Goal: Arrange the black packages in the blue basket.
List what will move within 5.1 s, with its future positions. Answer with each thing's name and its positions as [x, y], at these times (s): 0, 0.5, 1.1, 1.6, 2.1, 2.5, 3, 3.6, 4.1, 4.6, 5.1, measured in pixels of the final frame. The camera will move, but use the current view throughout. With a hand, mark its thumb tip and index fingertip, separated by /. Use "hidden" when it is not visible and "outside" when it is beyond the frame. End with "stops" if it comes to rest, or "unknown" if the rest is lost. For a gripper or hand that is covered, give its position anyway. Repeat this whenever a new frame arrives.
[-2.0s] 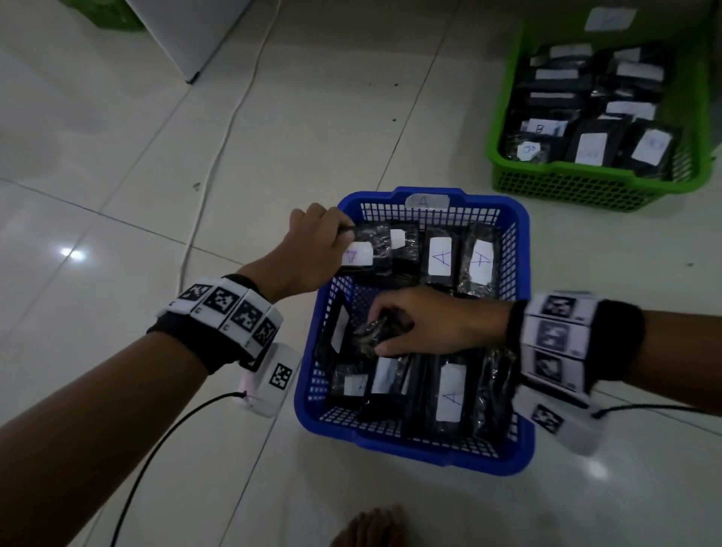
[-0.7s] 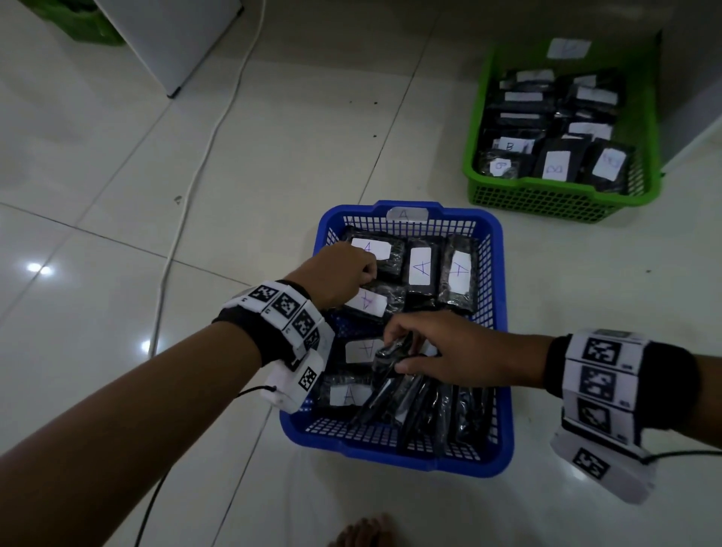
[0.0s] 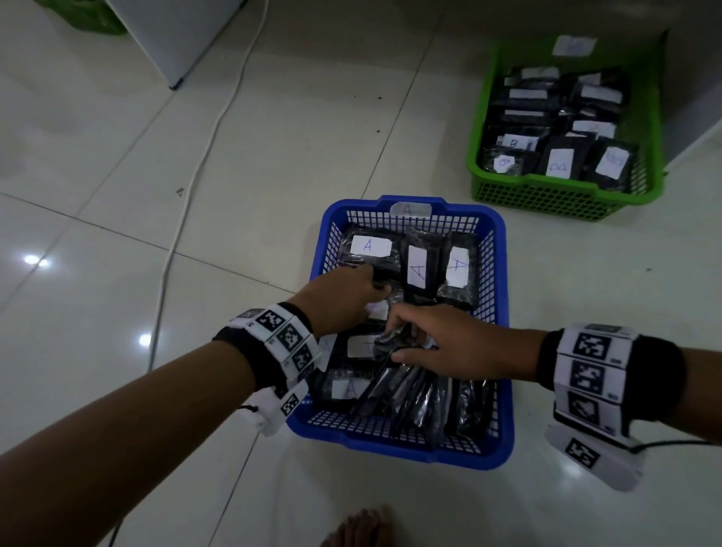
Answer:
black package labelled A: [378, 308] [370, 303] [366, 304] [379, 290] [377, 301] [377, 301] [377, 301] hidden hidden hidden hidden
black package labelled A: [393, 342] [414, 258] [416, 267] [442, 231] [427, 246] [383, 268] [381, 283] stops
black package labelled A: [420, 400] [420, 400] [420, 400] [420, 400] [420, 400] [420, 400] [420, 400] [418, 399] [386, 326] [407, 375] [413, 371]
black package labelled A: hidden hidden hidden hidden hidden hidden hidden [465, 382] [450, 356] [460, 326] [464, 361]
black package in shiny wrap: hidden hidden hidden hidden hidden hidden hidden hidden [365, 376] [365, 376] [407, 275]
left hand: [366, 308]/[385, 289] [385, 274]/[391, 267] [363, 279]/[377, 267] [384, 283]/[394, 263] [378, 266]/[366, 264] [375, 248]/[380, 249] [370, 298]/[382, 266] [403, 380]/[404, 349] [367, 297]/[365, 295] [399, 326]/[404, 327] [413, 297]/[403, 279]
right hand: [387, 356]/[383, 337] [405, 268]/[414, 263] [441, 233]/[455, 244] [474, 212]/[476, 206] [450, 239]/[463, 230] [423, 252]/[430, 246] [442, 313]/[443, 300] [454, 378]/[473, 357] [442, 343]/[431, 320] [441, 292]/[438, 298] [439, 280]/[453, 286]

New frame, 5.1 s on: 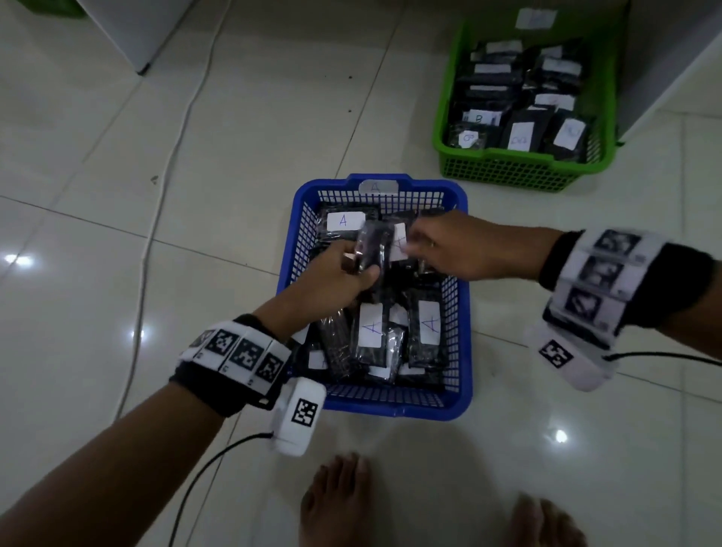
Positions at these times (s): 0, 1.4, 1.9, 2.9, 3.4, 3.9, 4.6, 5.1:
black package labelled A: [426, 325] [426, 350] [420, 355] [424, 367] [419, 364] [421, 363] [439, 303] [440, 303]
black package in shiny wrap: [372, 248] [349, 259] hidden hidden hidden [327, 290] stops
black package labelled A: hidden [407, 302] [397, 301] [404, 297] [404, 303] [428, 301] [402, 300] [402, 300]
left hand: [379, 268]/[370, 252] [371, 304]/[344, 249] [377, 321]/[362, 249] [381, 270]/[378, 272] [396, 328]/[404, 279] [397, 304]/[420, 280] [398, 334]/[407, 315] [405, 376]/[393, 343]
right hand: [401, 251]/[415, 256] [406, 360]/[399, 326] [446, 316]/[397, 309] [422, 350]/[426, 339] [411, 344]/[423, 331] [410, 342]/[415, 322] [433, 284]/[429, 271] [437, 283]/[423, 271]

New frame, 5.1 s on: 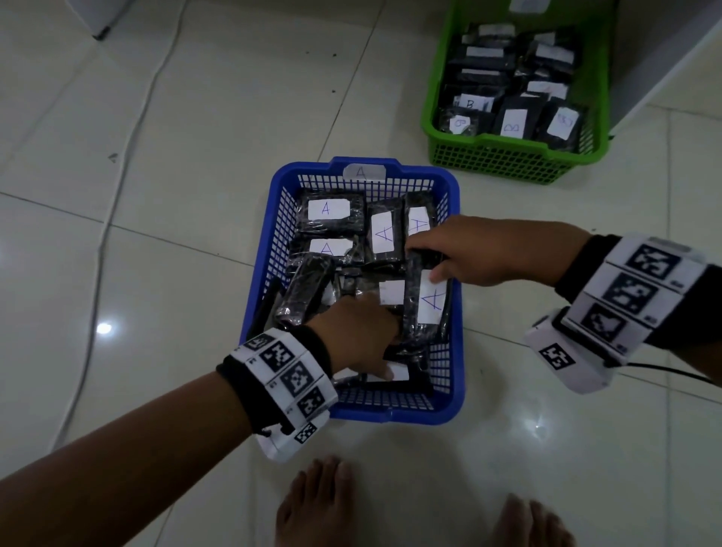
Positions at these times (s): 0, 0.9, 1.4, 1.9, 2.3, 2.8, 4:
black package labelled A: [430, 299] [409, 256] [369, 282] [338, 277] [363, 286] [384, 267] [338, 246]
left hand: [391, 377]/[378, 340] [409, 282]/[377, 262] [368, 313]/[375, 259] [331, 306]/[333, 265] [350, 333]/[353, 271] [383, 304]/[371, 267] [340, 281]/[329, 231]
right hand: [427, 277]/[412, 264] [423, 255]/[426, 248] [384, 272]/[386, 276] [418, 321]/[390, 287] [440, 241]/[420, 243] [437, 265]/[436, 263] [394, 370]/[343, 325]

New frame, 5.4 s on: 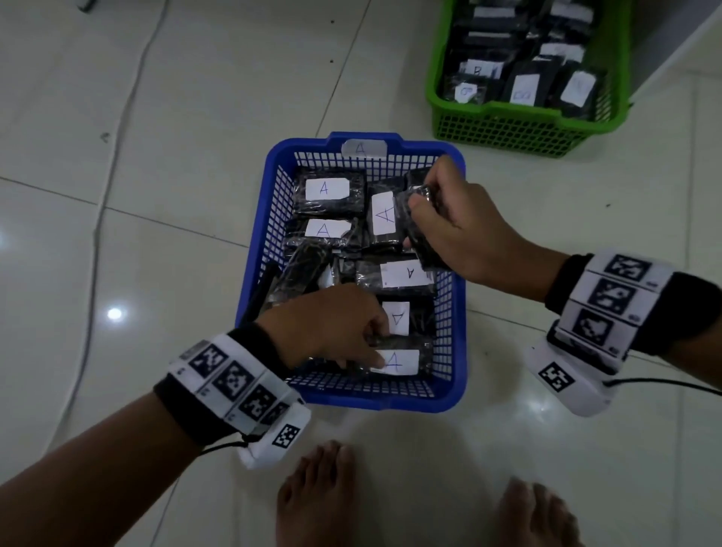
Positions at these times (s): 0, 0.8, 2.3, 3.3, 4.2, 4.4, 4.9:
black package labelled A: [397, 274] [397, 274] [389, 274] [390, 265] [386, 272] [390, 275] [388, 296]
small black package labelled A: [421, 226] [405, 302] [315, 281] stops
black package labelled A: [309, 330] [309, 330] [315, 323] [306, 323] [309, 326] [314, 285] [319, 256]
left hand: [356, 433]/[355, 397] [324, 273]/[332, 268] [328, 321]/[296, 299] [338, 227]/[347, 223] [315, 321]/[306, 279] [303, 295]/[300, 277] [293, 281]/[297, 255]
right hand: [409, 192]/[429, 199] [399, 342]/[392, 290] [418, 269]/[414, 264] [412, 285]/[398, 268] [395, 277]/[396, 269] [379, 295]/[369, 264] [393, 330]/[369, 277]

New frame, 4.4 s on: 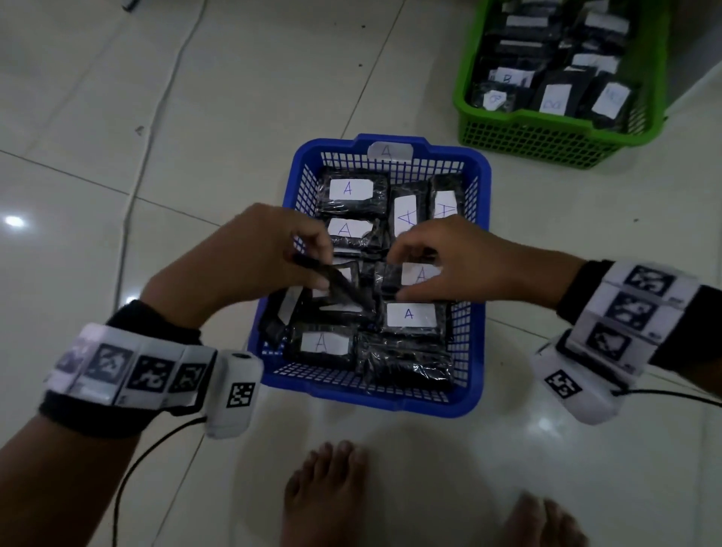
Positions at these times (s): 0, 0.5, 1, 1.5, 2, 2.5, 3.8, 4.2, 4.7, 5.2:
black package labelled A: [413, 276] [409, 297] [397, 303] [392, 309] [399, 300] [407, 275] [415, 269] stops
small black package labelled A: [338, 278] [338, 278] [338, 278] [338, 278] [338, 278] [338, 278] [341, 284] [343, 280] [345, 279] [351, 288]
black package labelled A: [335, 282] [341, 254] [342, 251] [342, 251] [342, 251] [342, 251] [342, 251] hidden hidden hidden
black package labelled A: [284, 310] [284, 310] [290, 300] [316, 294] [325, 331] [333, 328] [325, 348] stops
black package labelled A: [412, 316] [412, 316] [412, 316] [412, 316] [412, 316] [412, 316] [407, 320] [408, 316] [409, 316] [397, 65]
left hand: [324, 292]/[322, 273] [314, 278]/[319, 252] [301, 313]/[286, 248] [299, 268]/[308, 259] [315, 312]/[322, 303] [345, 426]/[355, 406] [331, 408]/[345, 375] [360, 369]/[360, 333] [347, 302]/[345, 270] [365, 321]/[343, 272]
right hand: [399, 296]/[390, 265] [410, 332]/[388, 279] [396, 341]/[385, 285] [379, 338]/[362, 298] [397, 329]/[367, 286] [394, 303]/[377, 249] [403, 340]/[374, 317] [400, 326]/[384, 316] [419, 313]/[419, 314] [459, 392]/[435, 336]

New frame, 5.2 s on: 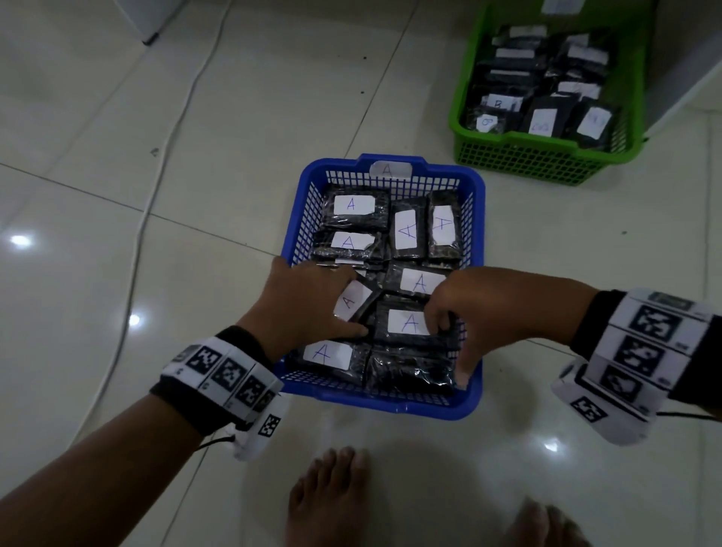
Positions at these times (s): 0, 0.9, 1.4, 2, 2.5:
blue plastic basket: [380, 283] [364, 225] [316, 145] [362, 58] [385, 43]
small black package labelled A: [354, 299] [344, 81] stops
left hand: [368, 328]/[347, 282] [343, 237]/[347, 210] [304, 242]/[339, 220] [358, 135]/[389, 120] [368, 136]/[403, 108]
right hand: [459, 393]/[436, 341] [449, 305]/[439, 303] [436, 199]/[421, 181] [542, 185]/[537, 140] [529, 193]/[532, 149]

